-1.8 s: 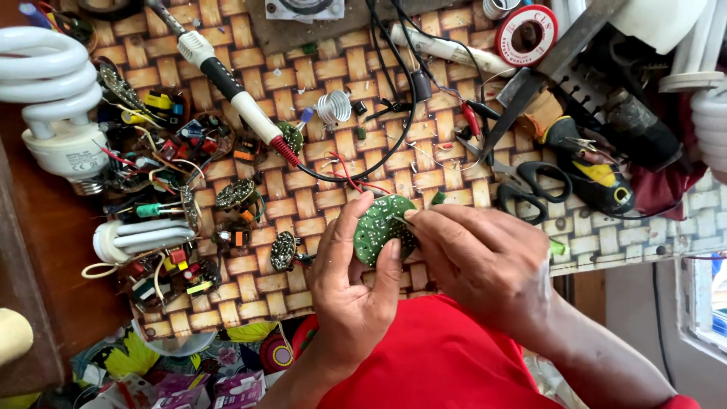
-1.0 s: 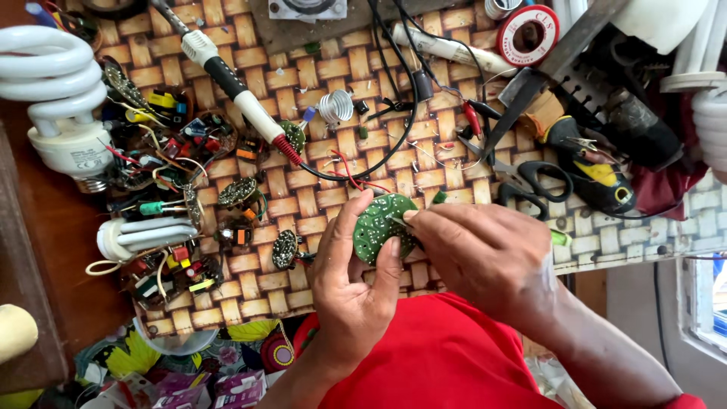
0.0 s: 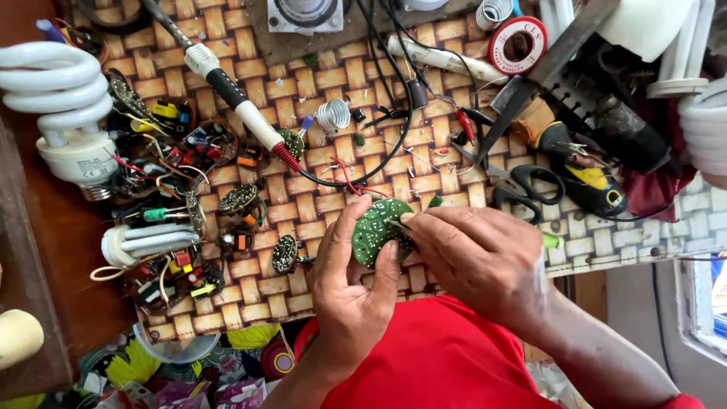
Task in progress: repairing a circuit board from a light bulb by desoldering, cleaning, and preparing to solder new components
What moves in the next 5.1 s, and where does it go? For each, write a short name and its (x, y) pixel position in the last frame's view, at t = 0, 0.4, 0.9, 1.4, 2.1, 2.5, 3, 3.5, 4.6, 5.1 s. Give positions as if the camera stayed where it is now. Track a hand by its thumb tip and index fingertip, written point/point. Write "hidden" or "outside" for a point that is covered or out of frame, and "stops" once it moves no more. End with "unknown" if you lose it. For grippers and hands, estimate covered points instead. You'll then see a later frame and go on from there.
round green circuit board: (382, 232) (382, 232) (378, 232) (371, 234) (370, 235) (367, 236) (368, 235) stops
lime green utility knife: (399, 225) (399, 226) (589, 233) (478, 210) stops
metal file with wooden handle: (536, 83) (536, 83) (536, 83) (536, 83) (536, 83) (540, 196) (449, 308) (407, 317) (415, 320) (426, 318)
right hand: (415, 235)/(412, 224) (415, 230)/(414, 225) (470, 171)/(471, 152) (579, 144)/(564, 143) (515, 116)/(533, 94) (497, 223)/(502, 214) (436, 258)/(423, 247) (391, 276)/(387, 254) (395, 270)/(386, 251) (398, 273)/(389, 254)

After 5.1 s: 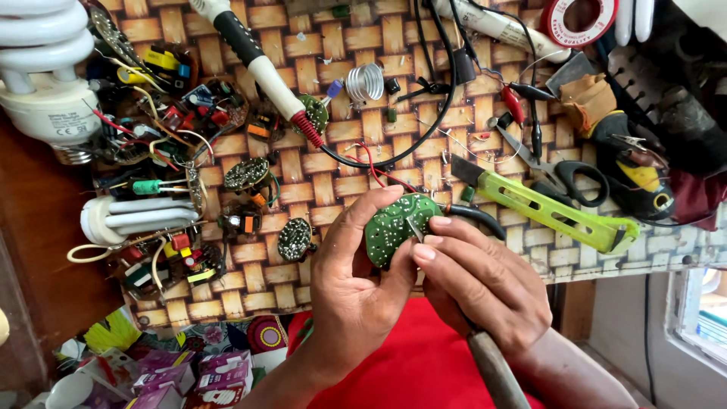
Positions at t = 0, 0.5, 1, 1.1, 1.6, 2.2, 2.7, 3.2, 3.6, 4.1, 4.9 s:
round green circuit board: (401, 229) (401, 229) (401, 228) (403, 227) (407, 228) (403, 232) (388, 249) (244, 305) (174, 338) (161, 328) (264, 250)
metal file with wooden handle: (475, 333) (481, 332) (491, 328) (512, 316) (537, 294) (665, 226) (703, 79) (615, 47) stops
left hand: (411, 242)/(393, 198) (413, 244)/(390, 199) (412, 244)/(392, 197) (414, 241)/(394, 194) (416, 240)/(403, 187) (412, 245)/(400, 189) (401, 265)/(382, 197) (253, 323)/(211, 252) (182, 354)/(129, 289) (168, 347)/(117, 281) (281, 267)/(234, 196)
right hand: (429, 272)/(420, 250) (431, 267)/(422, 247) (433, 264)/(425, 245) (440, 257)/(433, 243) (458, 250)/(445, 242) (544, 169)/(556, 170) (573, 131)/(673, 51) (507, 153)/(510, 140) (374, 197)/(375, 186) (400, 148)/(395, 140) (522, 141)/(518, 150)

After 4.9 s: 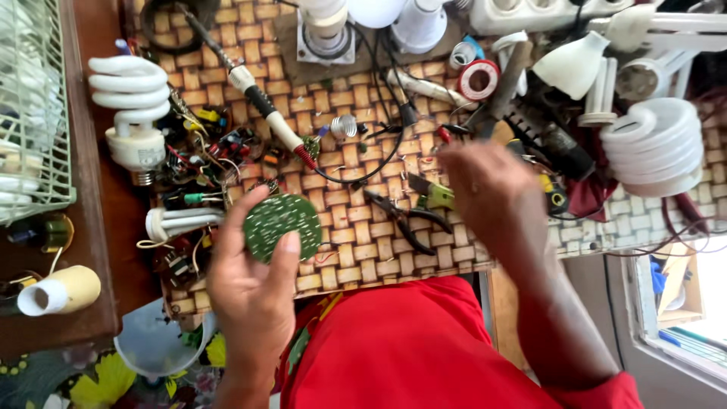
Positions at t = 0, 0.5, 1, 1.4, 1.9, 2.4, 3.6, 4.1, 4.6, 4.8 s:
round green circuit board: (282, 228) (346, 188) (329, 182) (319, 205) (321, 199) (350, 187) (341, 194) (343, 197) stops
red solder spool: (479, 80) (478, 76) (476, 80) (473, 87) (468, 88) (467, 106) (471, 116) stops
thin solder wire: hidden hidden hidden hidden (400, 208) (384, 207) (362, 211) stops
left hand: (293, 238)/(263, 195) (354, 195)/(341, 152) (336, 188)/(321, 146) (326, 210)/(310, 170) (329, 208)/(311, 171) (357, 194)/(340, 162) (339, 200)/(329, 171) (342, 204)/(332, 174) stops
right hand: (444, 158)/(442, 164) (467, 114)/(462, 110) (459, 128)/(455, 100) (398, 159)/(403, 163) (416, 209)/(413, 198) (384, 211)/(388, 218) (376, 221)/(382, 232) stops

